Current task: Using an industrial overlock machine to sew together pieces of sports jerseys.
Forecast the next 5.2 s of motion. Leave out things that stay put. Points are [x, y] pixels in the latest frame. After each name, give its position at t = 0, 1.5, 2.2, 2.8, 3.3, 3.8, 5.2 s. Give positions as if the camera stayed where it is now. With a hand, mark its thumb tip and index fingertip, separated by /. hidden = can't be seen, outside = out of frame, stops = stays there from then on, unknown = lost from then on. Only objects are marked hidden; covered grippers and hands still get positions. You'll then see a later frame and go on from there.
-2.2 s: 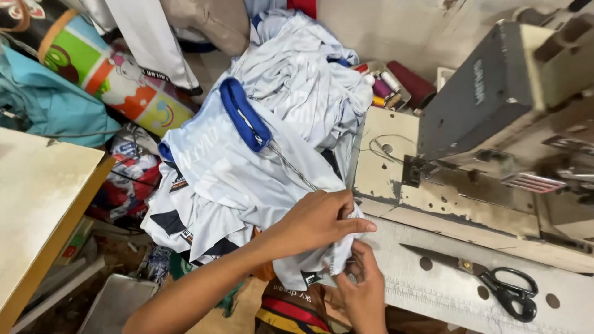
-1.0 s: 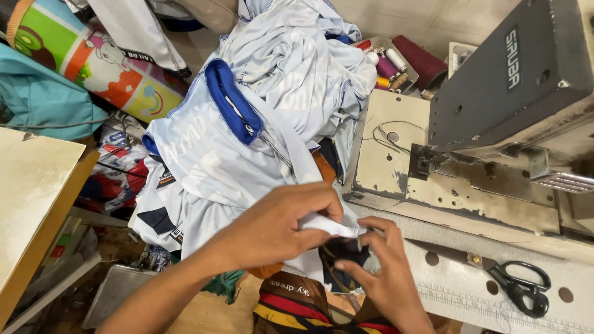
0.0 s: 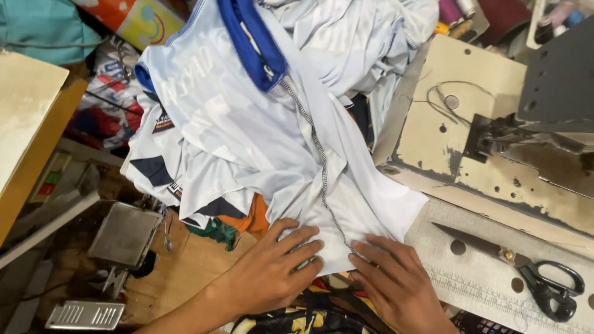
pale blue and navy jersey with blue collar: [283, 144] [283, 143] [283, 140] [280, 139] [272, 126] [296, 125] [316, 127]
left hand: [316, 267]/[317, 261] [311, 268]/[303, 260] [289, 247]/[305, 244] [307, 257]/[310, 241] [262, 247]/[273, 252] [474, 138]/[470, 141] [500, 133]/[541, 103]
right hand: [353, 280]/[349, 258] [349, 273]/[344, 254] [348, 248]/[345, 239] [351, 244]/[333, 240] [320, 265]/[318, 266] [471, 210]/[450, 203] [458, 210]/[452, 194]

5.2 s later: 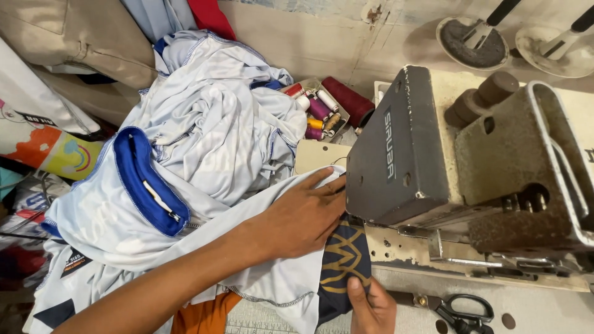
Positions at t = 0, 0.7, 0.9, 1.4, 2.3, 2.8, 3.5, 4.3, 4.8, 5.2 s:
pale blue and navy jersey with blue collar: [209, 241] [213, 236] [211, 235] [207, 235] [211, 227] [208, 243] [140, 303] [212, 272] [220, 250] [223, 240]
left hand: [341, 218]/[359, 192] [343, 207]/[341, 204] [345, 210]/[337, 210] [347, 220]/[348, 200] [342, 195]/[346, 188] [330, 296]/[306, 299] outside [354, 258]/[337, 249] [341, 236]/[348, 204] [340, 199]/[346, 178]
right hand: [352, 278]/[350, 260] [352, 273]/[344, 260] [344, 281]/[341, 262] [344, 298]/[339, 283] [347, 291]/[343, 302] [348, 298]/[337, 285] [338, 297]/[337, 260] unknown

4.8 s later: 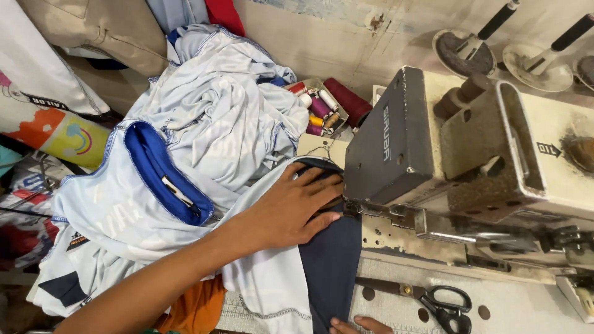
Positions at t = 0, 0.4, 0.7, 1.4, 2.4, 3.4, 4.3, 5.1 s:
pale blue and navy jersey with blue collar: [223, 227] [227, 217] [227, 209] [200, 220] [218, 237] [230, 218] [204, 221] [163, 247]
left hand: [338, 215]/[344, 189] [337, 184]/[343, 166] [343, 168]/[349, 147] [212, 221]/[214, 221] [336, 266]/[336, 260] [339, 178]/[343, 160] [243, 299]/[234, 292] [192, 282]/[220, 304]
right hand: outside/[332, 321] [339, 309]/[332, 294] [353, 292]/[339, 274] [333, 290]/[349, 294] outside/[320, 327] [341, 310]/[330, 296] [324, 295]/[340, 291] [277, 275]/[263, 250]

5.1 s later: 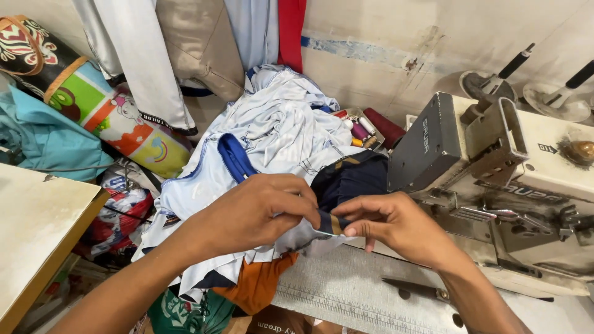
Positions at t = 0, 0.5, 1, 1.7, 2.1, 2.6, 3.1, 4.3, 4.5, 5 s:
pale blue and navy jersey with blue collar: [274, 199] [288, 209] [289, 215] [292, 211] [292, 205] [289, 201] [280, 212] [287, 220] [289, 216] [294, 210]
left hand: [299, 215]/[319, 229] [332, 293]/[346, 301] [387, 213]/[385, 194] [379, 201]/[387, 186] [379, 185]/[385, 170] [373, 164]/[366, 154] [281, 223]/[266, 210] [381, 212]/[379, 206] [380, 205]/[381, 196] [380, 186]/[381, 175]
right hand: [344, 232]/[331, 217] [361, 304]/[350, 290] outside/[367, 325] [368, 320]/[367, 313] [379, 294]/[370, 281] [391, 261]/[381, 251] [385, 263]/[380, 258] outside/[358, 322] [363, 324]/[356, 317] [383, 297]/[367, 285]

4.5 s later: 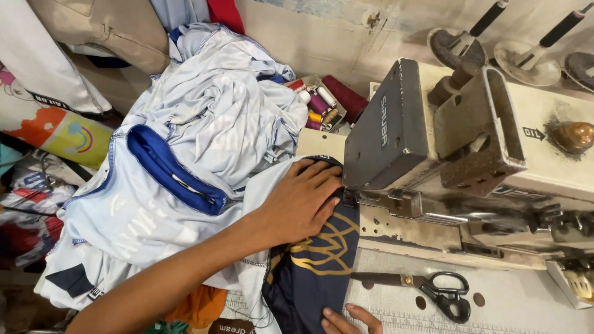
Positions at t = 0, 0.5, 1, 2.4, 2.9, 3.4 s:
pale blue and navy jersey with blue collar: [232, 219] [238, 211] [233, 209] [152, 293] [219, 237] [222, 224]
left hand: [338, 200]/[340, 187] [338, 174]/[340, 160] [336, 145]/[338, 126] outside [343, 218]/[337, 201] [337, 198]/[341, 180]
right hand: [324, 333]/[317, 321] [345, 302]/[328, 288] [355, 273]/[336, 266] outside unknown

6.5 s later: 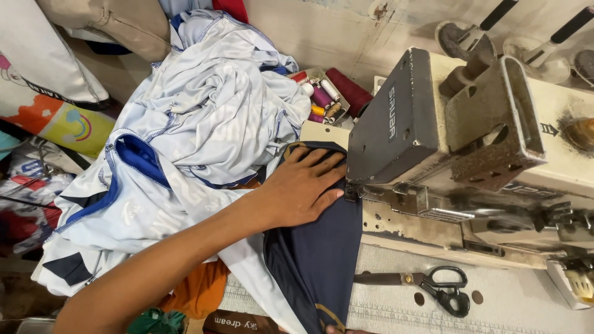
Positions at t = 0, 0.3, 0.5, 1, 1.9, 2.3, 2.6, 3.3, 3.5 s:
pale blue and navy jersey with blue collar: [227, 213] [228, 208] [227, 202] [224, 199] [222, 208] [220, 209] [221, 206] stops
black-handled tailor scissors: [420, 280] [420, 280] [420, 280] [420, 280] [427, 296] [402, 290] [388, 277] [396, 294] [409, 311]
left hand: [341, 191]/[348, 169] [343, 172]/[349, 150] [345, 158]/[350, 134] [337, 171]/[340, 148] [348, 257]/[344, 255] [346, 262]/[345, 261] [346, 262]/[345, 260] [333, 283]/[329, 274] [300, 265]/[299, 261]

